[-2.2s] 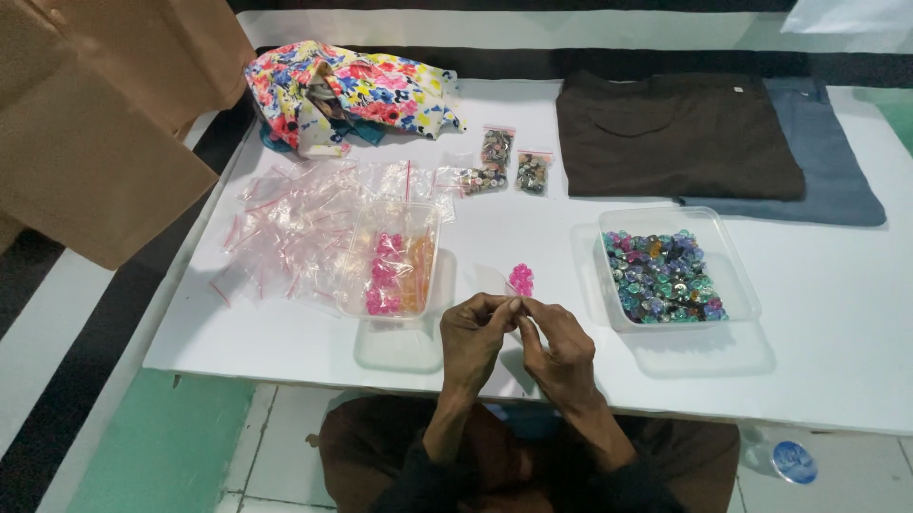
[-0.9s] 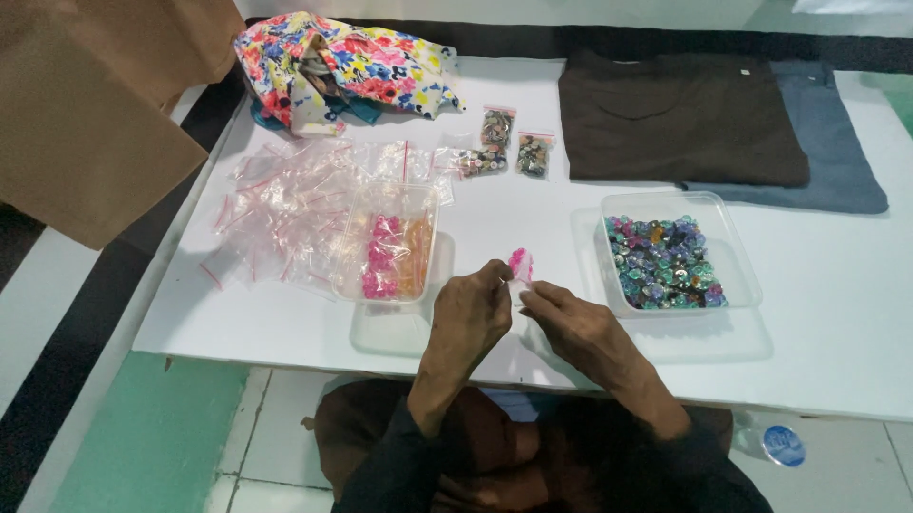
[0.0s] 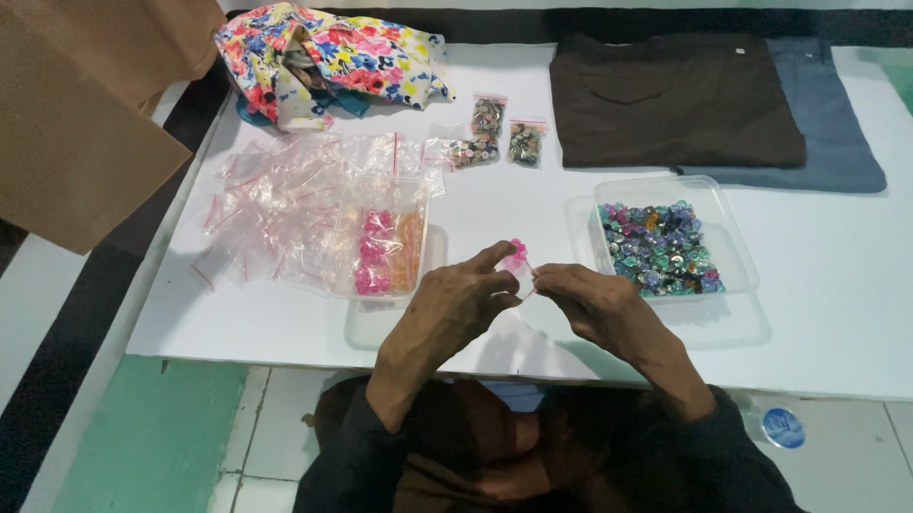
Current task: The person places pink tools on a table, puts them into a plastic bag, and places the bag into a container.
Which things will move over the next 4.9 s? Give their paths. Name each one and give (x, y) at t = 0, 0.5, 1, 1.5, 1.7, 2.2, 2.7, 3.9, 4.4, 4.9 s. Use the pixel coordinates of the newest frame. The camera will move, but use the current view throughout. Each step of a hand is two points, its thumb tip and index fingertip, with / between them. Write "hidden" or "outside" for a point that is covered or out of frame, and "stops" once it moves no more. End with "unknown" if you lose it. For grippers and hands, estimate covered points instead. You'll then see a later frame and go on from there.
small clear zip bag: (518, 278) (513, 280) (479, 266) (484, 264) (487, 264) (486, 264) (494, 268) (485, 267) stops
bunch of pink buttons: (515, 254) (515, 254) (515, 254) (515, 254) (515, 254) (515, 254) (503, 258) stops
left hand: (513, 301)/(519, 295) (497, 289)/(504, 287) (469, 273)/(472, 267) (478, 269)/(477, 263) (481, 269)/(482, 264) (480, 270)/(479, 264) (488, 272)/(485, 263) (482, 267)/(478, 261) stops
right hand: (546, 291)/(532, 289) (532, 288)/(519, 280) (528, 271)/(530, 246) (531, 264)/(530, 252) (534, 267)/(531, 257) (539, 258)/(539, 245) (497, 249)/(492, 235) (480, 249)/(480, 235) (521, 251)/(512, 232) (515, 245)/(516, 226)

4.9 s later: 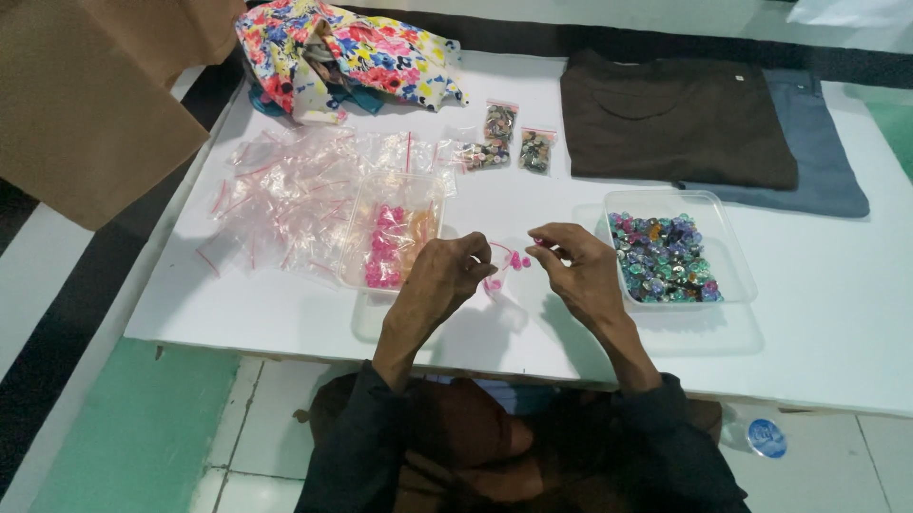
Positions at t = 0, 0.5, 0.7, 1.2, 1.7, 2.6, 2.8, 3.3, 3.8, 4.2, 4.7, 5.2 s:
small clear zip bag: (494, 271) (488, 267) (489, 268) (487, 268) (485, 271) (456, 242) (456, 248) (456, 256) (469, 260) (469, 246) (497, 280) (508, 292)
bunch of pink buttons: (518, 259) (518, 259) (512, 261) (523, 250) (488, 257) (455, 259) (455, 265) (452, 271) (468, 270) (461, 253) (497, 293) (508, 303)
left hand: (489, 269)/(487, 264) (483, 266)/(479, 261) (483, 266)/(479, 263) (481, 263)/(477, 261) (483, 267)/(479, 258) (443, 241)/(442, 235) (443, 251)/(439, 243) (448, 252)/(444, 246) (465, 254)/(461, 247) (476, 263)/(473, 227) (504, 276)/(485, 264) (511, 281)/(507, 274)
right hand: (530, 251)/(532, 232) (532, 256)/(534, 234) (511, 272)/(511, 254) (524, 256)/(521, 238) (496, 254)/(488, 228) (480, 253)/(477, 240) (451, 246)/(456, 230) (477, 229)/(482, 221) (476, 240)/(470, 224) (495, 258)/(485, 246) (515, 269)/(512, 259) (518, 275)/(515, 270)

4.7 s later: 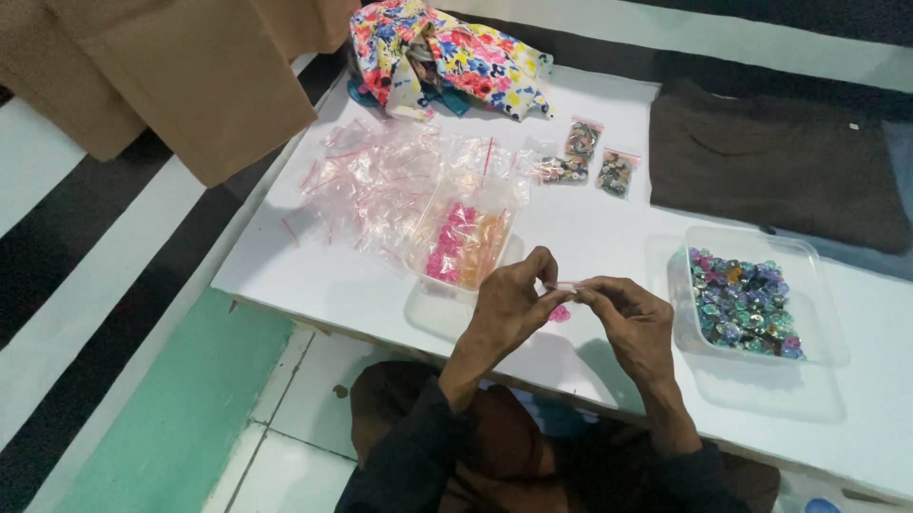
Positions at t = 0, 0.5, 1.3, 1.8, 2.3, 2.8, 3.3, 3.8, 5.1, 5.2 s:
small clear zip bag: (561, 301) (569, 314) (577, 301) (504, 273) (447, 255) (492, 250) (497, 246) (497, 250) (503, 271) (503, 271)
bunch of pink buttons: (559, 313) (568, 326) (578, 315) (504, 279) (443, 261) (491, 260) (493, 254) (494, 257) (498, 274) (498, 274)
left hand: (568, 298)/(551, 282) (575, 304)/(571, 297) (577, 313)/(564, 303) (511, 262)/(505, 246) (453, 242)/(453, 222) (492, 242)/(492, 226) (492, 246)/(490, 240) (490, 243)/(490, 243) (603, 265)/(605, 260) (652, 283)/(659, 275)
right hand: (581, 292)/(579, 283) (582, 299)/(580, 294) (606, 280)/(603, 277) (559, 271)/(563, 245) (456, 293)/(461, 267) (502, 286)/(509, 276) (502, 301)/(516, 263) (509, 286)/(508, 270) (626, 298)/(634, 276) (702, 284)/(702, 273)

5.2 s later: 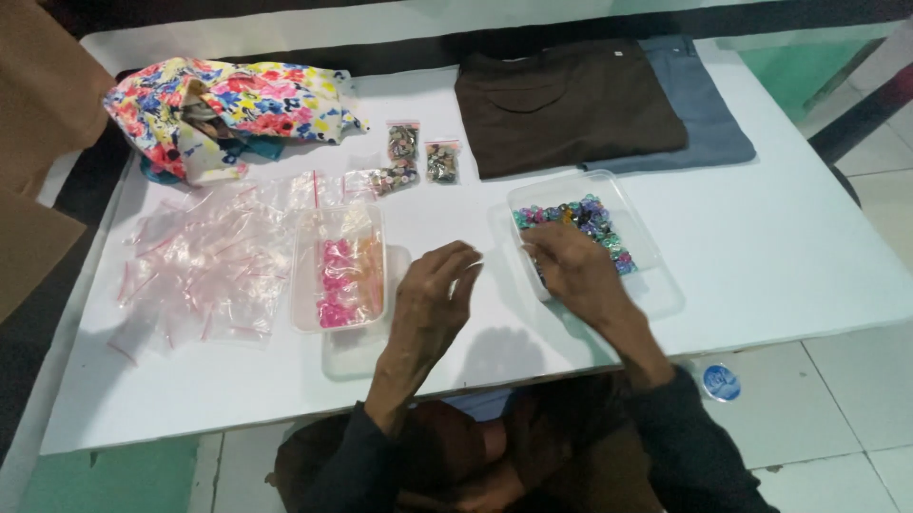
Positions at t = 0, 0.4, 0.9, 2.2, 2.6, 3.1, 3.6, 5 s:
left hand: (478, 268)/(481, 258) (532, 225)/(546, 216) (533, 230)/(545, 226) (565, 215)/(566, 204) (560, 191)/(559, 186) (568, 221)/(563, 219) (565, 227)/(568, 210) (569, 214)/(575, 204)
right hand: (527, 249)/(522, 239) (550, 224)/(545, 222) (588, 226)/(580, 222) (610, 219)/(611, 223) (567, 226)/(570, 230) (576, 223)/(581, 224) (586, 209)/(581, 212) (581, 200)/(570, 211)

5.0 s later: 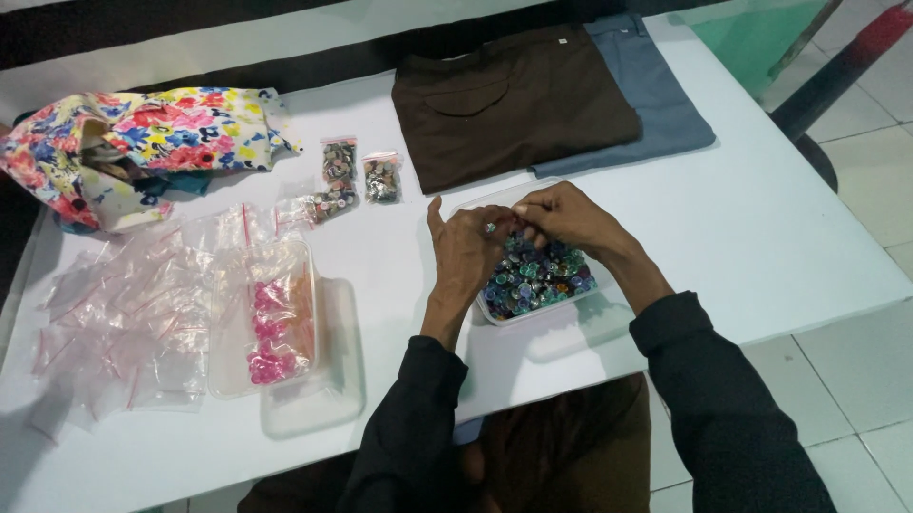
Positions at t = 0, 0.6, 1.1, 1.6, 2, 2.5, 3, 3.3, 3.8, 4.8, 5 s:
few pink buttons: (511, 219) (510, 223) (505, 228) (515, 221) (443, 249) (401, 291) (410, 292) (409, 292) (411, 297) (413, 307) (413, 307)
left hand: (507, 226)/(512, 214) (509, 225)/(509, 217) (509, 230)/(513, 222) (512, 222)/(514, 215) (444, 253)/(441, 247) (399, 295)/(402, 284) (403, 298)/(407, 287) (404, 300)/(408, 287) (440, 278)/(439, 270) (496, 247)/(507, 237) (495, 251)/(504, 238)
right hand: (517, 210)/(507, 222) (526, 223)/(510, 215) (546, 246)/(542, 237) (525, 221)/(513, 210) (455, 251)/(445, 243) (413, 291)/(401, 284) (412, 296)/(406, 270) (414, 296)/(405, 272) (480, 291)/(467, 281) (536, 234)/(532, 229) (536, 239)/(536, 232)

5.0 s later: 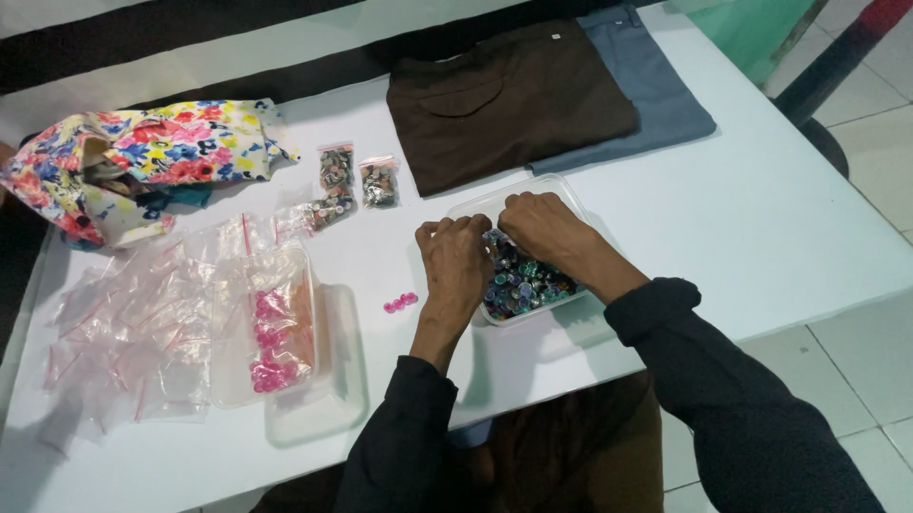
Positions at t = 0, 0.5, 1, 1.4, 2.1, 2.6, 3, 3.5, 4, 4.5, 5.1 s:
few pink buttons: hidden hidden (498, 231) (495, 230) (489, 228) (406, 297) (404, 295) (406, 297) (412, 289) stops
left hand: (478, 245)/(487, 232) (478, 244)/(487, 230) (485, 240)/(491, 227) (483, 233)/(487, 221) (480, 234)/(476, 228) (400, 310)/(393, 308) (400, 312)/(394, 305) (399, 320)/(393, 305) (488, 246)/(495, 233) (492, 241)/(507, 225) (498, 260)/(507, 260)
right hand: (520, 232)/(520, 225) (519, 238)/(523, 229) (501, 231)/(489, 231) (501, 222)/(509, 222) (486, 234)/(478, 219) (405, 311)/(402, 310) (398, 310)/(397, 306) (408, 315)/(401, 294) (531, 225)/(514, 214) (528, 228)/(526, 227) (566, 242)/(552, 250)

